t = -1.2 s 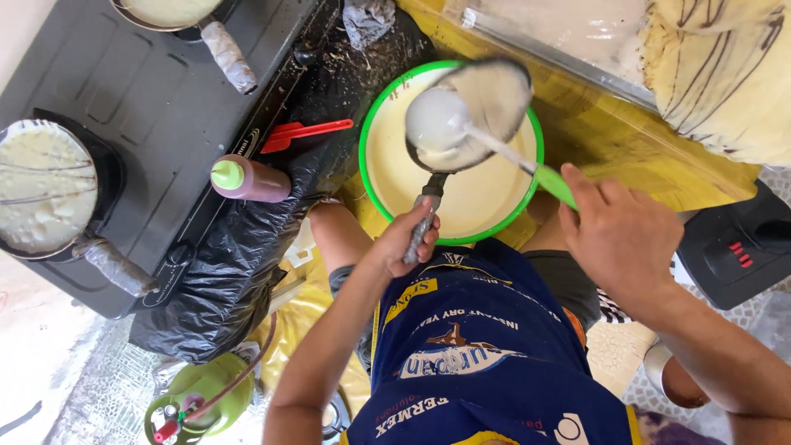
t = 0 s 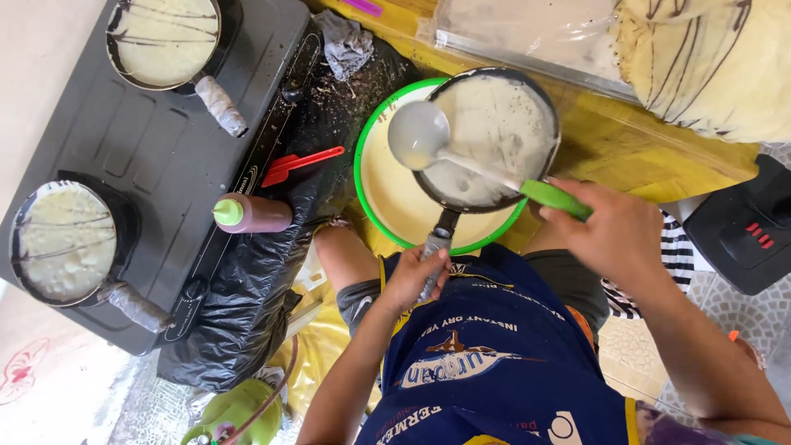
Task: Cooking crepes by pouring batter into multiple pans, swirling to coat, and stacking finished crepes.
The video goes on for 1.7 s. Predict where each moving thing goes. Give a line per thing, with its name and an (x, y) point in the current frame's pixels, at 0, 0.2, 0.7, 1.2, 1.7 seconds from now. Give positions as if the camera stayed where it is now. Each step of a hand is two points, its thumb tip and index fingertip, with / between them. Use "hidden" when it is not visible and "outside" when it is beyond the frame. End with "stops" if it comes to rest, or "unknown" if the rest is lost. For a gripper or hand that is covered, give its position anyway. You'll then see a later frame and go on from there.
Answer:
small black crepe pan with wrapped handle: (486, 142) (434, 164) (441, 159) (425, 165) (408, 200)
metal ladle with green handle: (480, 168) (510, 145) (510, 218) (503, 233) (504, 235)
left hand: (444, 252)/(444, 265) (414, 242)/(401, 255) (385, 242)/(370, 264) (391, 249)/(372, 266) (408, 270)/(405, 280)
right hand: (551, 211)/(560, 179) (565, 194)/(576, 172) (533, 226)/(543, 242) (509, 246)/(515, 244) (248, 116)/(264, 114)

